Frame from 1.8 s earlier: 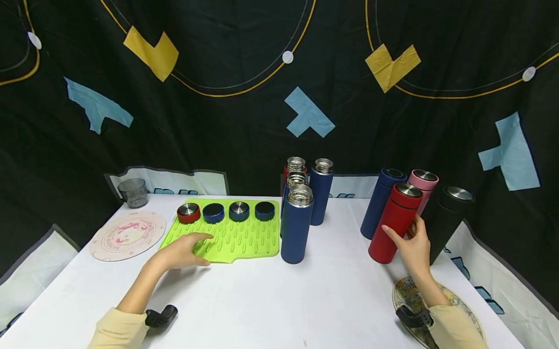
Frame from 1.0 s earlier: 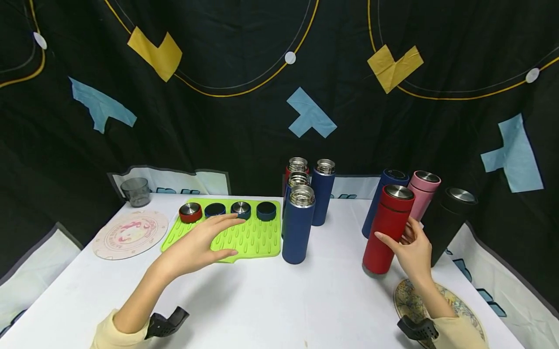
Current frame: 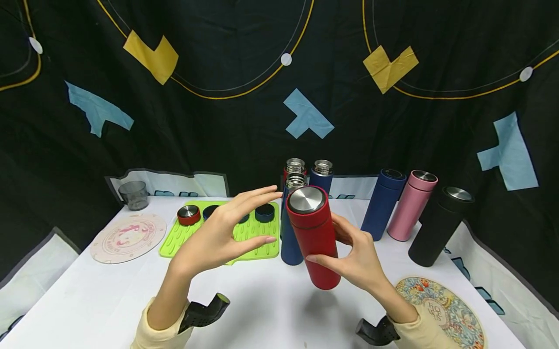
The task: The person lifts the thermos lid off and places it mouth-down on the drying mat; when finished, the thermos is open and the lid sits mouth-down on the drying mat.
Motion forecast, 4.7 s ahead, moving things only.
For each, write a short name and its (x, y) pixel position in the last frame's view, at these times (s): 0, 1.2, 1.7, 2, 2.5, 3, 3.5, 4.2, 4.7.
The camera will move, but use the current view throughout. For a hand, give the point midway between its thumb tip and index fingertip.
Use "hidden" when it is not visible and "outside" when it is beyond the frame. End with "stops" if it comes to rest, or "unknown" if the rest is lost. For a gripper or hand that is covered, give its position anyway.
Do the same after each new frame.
red thermos body: (319, 250) (305, 239) (305, 233) (306, 235) (305, 231) (305, 231) (306, 232) (303, 227) (304, 233)
red lid with steel top: (307, 207) (262, 214) (265, 217) (264, 224) (264, 219) (265, 220) (266, 223) (265, 213) (263, 223)
right hand: (308, 233) (284, 229) (287, 231) (288, 234) (289, 230) (288, 230) (290, 231) (289, 226) (287, 232)

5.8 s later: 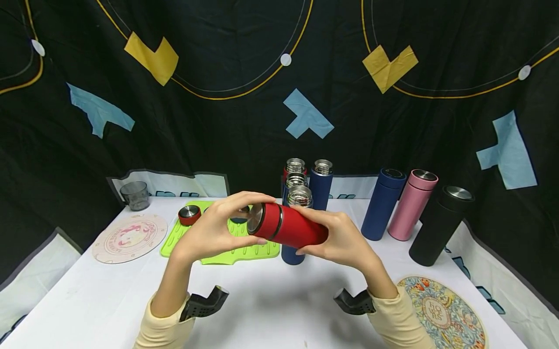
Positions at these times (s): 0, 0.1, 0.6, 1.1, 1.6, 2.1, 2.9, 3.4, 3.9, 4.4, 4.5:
red thermos body: (305, 230) (304, 229) (306, 230) (304, 226) (304, 223) (318, 213) (333, 203) (331, 205) (327, 208) stops
red lid with steel top: (264, 219) (263, 216) (265, 222) (262, 213) (257, 209) (232, 211) (192, 220) (182, 227) (181, 232) stops
left hand: (263, 220) (262, 217) (262, 223) (258, 212) (253, 209) (229, 211) (191, 219) (182, 225) (182, 229) stops
right hand: (288, 230) (288, 228) (289, 230) (289, 225) (293, 225) (309, 207) (324, 194) (325, 196) (323, 199) (317, 201) (316, 201)

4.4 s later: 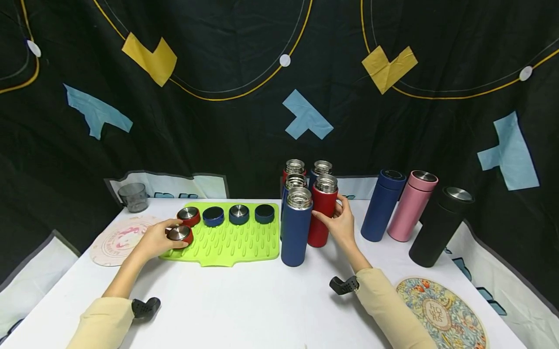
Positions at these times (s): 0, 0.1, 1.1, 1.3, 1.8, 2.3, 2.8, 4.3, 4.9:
blue thermos body: (380, 210) (380, 210) (380, 210) (380, 210) (380, 210) (380, 210) (382, 213) (332, 248) (309, 248)
blue lid with black top: (391, 179) (391, 179) (391, 179) (391, 179) (391, 179) (392, 179) (393, 182) (315, 213) (273, 223)
left hand: (181, 232) (180, 233) (210, 243) (209, 247) (207, 255) unknown
right hand: (316, 202) (316, 202) (342, 209) (357, 206) (384, 199) (377, 199) (376, 202) (320, 237) (288, 239)

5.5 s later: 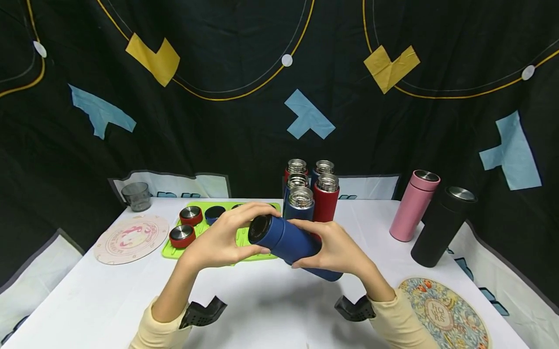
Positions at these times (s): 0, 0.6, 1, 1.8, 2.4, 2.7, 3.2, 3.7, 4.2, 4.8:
blue thermos body: (307, 250) (313, 245) (304, 236) (308, 238) (309, 239) (309, 238) (308, 232) (309, 238) (308, 231) (309, 236)
left hand: (267, 233) (268, 232) (265, 221) (266, 231) (267, 233) (267, 233) (267, 224) (266, 232) (266, 221) (266, 230)
right hand: (283, 243) (289, 237) (286, 236) (289, 239) stops

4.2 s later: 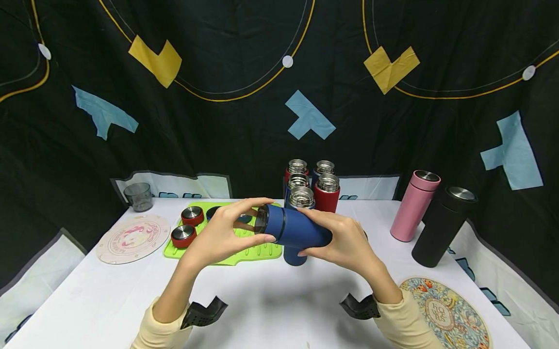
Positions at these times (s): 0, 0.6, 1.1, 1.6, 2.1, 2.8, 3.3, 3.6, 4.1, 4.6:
blue thermos body: (308, 231) (310, 236) (308, 230) (310, 237) (308, 232) (308, 234) (305, 226) (307, 224) (328, 217) (334, 221)
blue lid with black top: (270, 221) (270, 228) (268, 221) (269, 230) (268, 223) (268, 224) (258, 210) (259, 213) (240, 214) (227, 221)
left hand: (267, 220) (267, 229) (265, 221) (266, 231) (266, 223) (265, 223) (255, 211) (256, 213) (237, 214) (226, 219)
right hand: (292, 233) (292, 236) (292, 231) (291, 239) (292, 234) (292, 234) (295, 229) (298, 226) (317, 212) (324, 213)

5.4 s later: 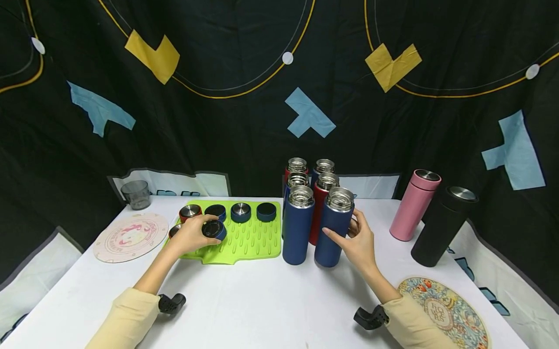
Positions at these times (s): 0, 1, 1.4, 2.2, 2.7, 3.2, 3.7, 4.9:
left hand: (213, 228) (212, 231) (208, 229) (209, 251) (208, 257) (207, 261) (207, 265) (217, 250)
right hand: (327, 219) (324, 220) (327, 222) (365, 221) (434, 215) (461, 218) (443, 220) (430, 221)

